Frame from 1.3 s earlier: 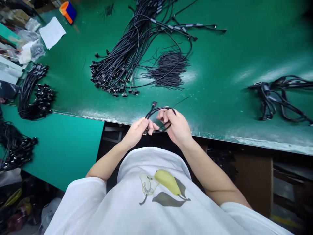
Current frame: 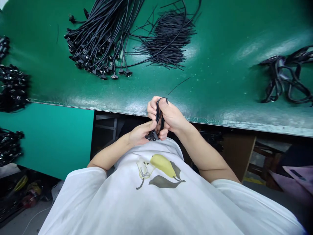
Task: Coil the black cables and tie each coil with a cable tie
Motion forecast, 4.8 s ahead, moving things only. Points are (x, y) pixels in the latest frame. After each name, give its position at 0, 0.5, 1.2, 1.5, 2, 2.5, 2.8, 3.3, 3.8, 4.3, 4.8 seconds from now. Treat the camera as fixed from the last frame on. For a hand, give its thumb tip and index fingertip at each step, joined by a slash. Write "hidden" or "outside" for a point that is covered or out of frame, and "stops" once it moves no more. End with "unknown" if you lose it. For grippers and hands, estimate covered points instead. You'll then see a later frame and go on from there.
black cable: (158, 119) (163, 114) (154, 101) (158, 104) (161, 105) (156, 116) (158, 111) (155, 102) (157, 105) (149, 118) (150, 108)
thin black cable tie: (179, 85) (179, 85) (178, 83) (150, 110) hidden hidden hidden hidden hidden hidden hidden
left hand: (159, 120)/(167, 129) (163, 116)/(165, 124) (155, 106)/(157, 111) (157, 109)/(161, 106) (154, 112)/(157, 104) (159, 118)/(156, 121) (158, 116)/(158, 117) (153, 109)/(155, 110) (150, 115)/(158, 115) (150, 114)/(155, 115) (157, 125)/(157, 106)
right hand: (163, 97)/(156, 109) (170, 93)/(162, 107) (183, 86)/(189, 87) (161, 112)/(158, 113) (155, 123)/(148, 120) (156, 121)/(154, 115) (157, 119)/(159, 117) (152, 112)/(156, 114) (154, 109)/(158, 115) (151, 115)/(154, 121) (152, 118)/(155, 119)

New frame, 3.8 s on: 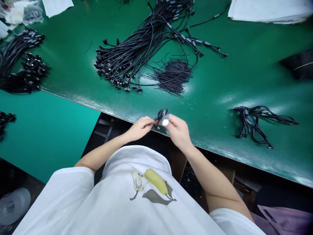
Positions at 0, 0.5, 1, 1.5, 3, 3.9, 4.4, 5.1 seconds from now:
black cable: (161, 119) (151, 129) (154, 120) (155, 131) (271, 111) hidden hidden hidden
black cable: hidden hidden hidden hidden hidden outside outside (157, 106)
left hand: (152, 126)/(160, 127) (153, 125)/(157, 127) (158, 136)/(161, 119) (161, 124)/(161, 132) (143, 89)/(142, 83) (125, 42)/(130, 49) (79, 48)/(88, 63) (136, 109)/(139, 121)
right hand: (159, 121)/(160, 127) (156, 126)/(156, 132) (155, 128)/(156, 130) (156, 134)/(162, 130) (264, 116)/(278, 107) outside outside (189, 100)/(185, 103)

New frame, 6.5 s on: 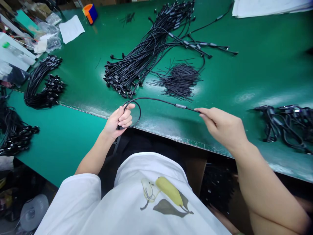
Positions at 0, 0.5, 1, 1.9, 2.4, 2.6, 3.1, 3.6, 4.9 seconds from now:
black cable: (149, 99) (156, 123) (158, 126) (160, 128) (159, 127) (164, 130) (150, 120) (130, 107) (160, 132)
left hand: (123, 102)/(131, 105) (158, 127)/(158, 135) unknown
right hand: (201, 115)/(195, 111) (164, 125)/(164, 123) (171, 116)/(161, 117) (166, 125)/(164, 117) (171, 121)/(162, 113) (167, 128)/(163, 120) (166, 132)/(162, 120) (161, 126)/(158, 128) (165, 126)/(162, 127)

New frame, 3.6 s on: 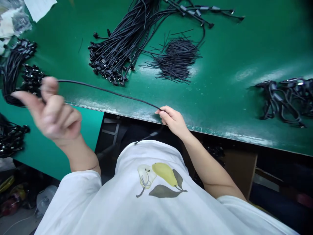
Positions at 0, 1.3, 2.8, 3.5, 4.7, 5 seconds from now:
black cable: (120, 95) (156, 119) (154, 116) (156, 129) (164, 121) (163, 115)
left hand: (47, 85)/(82, 85) (148, 118)/(153, 125) (160, 131)/(156, 118) (154, 130)/(160, 135) (162, 125)/(166, 131) (158, 118)/(157, 127)
right hand: (157, 113)/(153, 116) (160, 113)/(158, 114) (157, 111)/(149, 110) (160, 113)/(157, 127) (180, 104)/(168, 123) (162, 113)/(160, 114)

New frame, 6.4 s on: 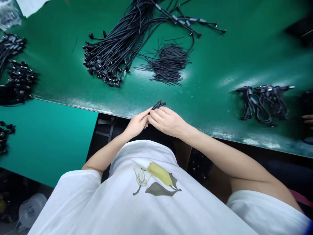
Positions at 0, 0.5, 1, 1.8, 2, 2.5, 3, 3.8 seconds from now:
black cable: (156, 108) (153, 118) (149, 118) (151, 112) (144, 117) (146, 108) (150, 105) (152, 113)
left hand: (150, 115)/(155, 111) (156, 119)/(150, 123) (148, 117)/(151, 120) (149, 116)/(149, 120) (154, 121)/(153, 121) (156, 116)/(155, 120) (147, 107)/(148, 97) (151, 116)/(153, 108)
right hand: (152, 120)/(147, 120) (151, 120)/(154, 122) (151, 112)/(152, 119) (154, 116)/(156, 123) (152, 118)/(153, 125) (153, 115)/(152, 110) (153, 112)/(152, 103) (149, 117)/(152, 107)

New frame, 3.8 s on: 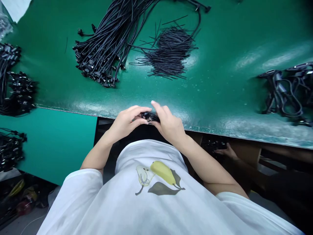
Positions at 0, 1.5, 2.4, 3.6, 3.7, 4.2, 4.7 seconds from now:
black cable: hidden hidden (128, 19) outside outside (143, 106) (152, 102)
left hand: (148, 121)/(151, 111) (121, 83)/(117, 75) (117, 68)/(120, 59) (73, 99)/(88, 110) (58, 100)/(78, 113) (138, 115)/(145, 114) (123, 119)/(125, 128)
right hand: (148, 120)/(150, 108) (251, 85)/(278, 63) outside unknown

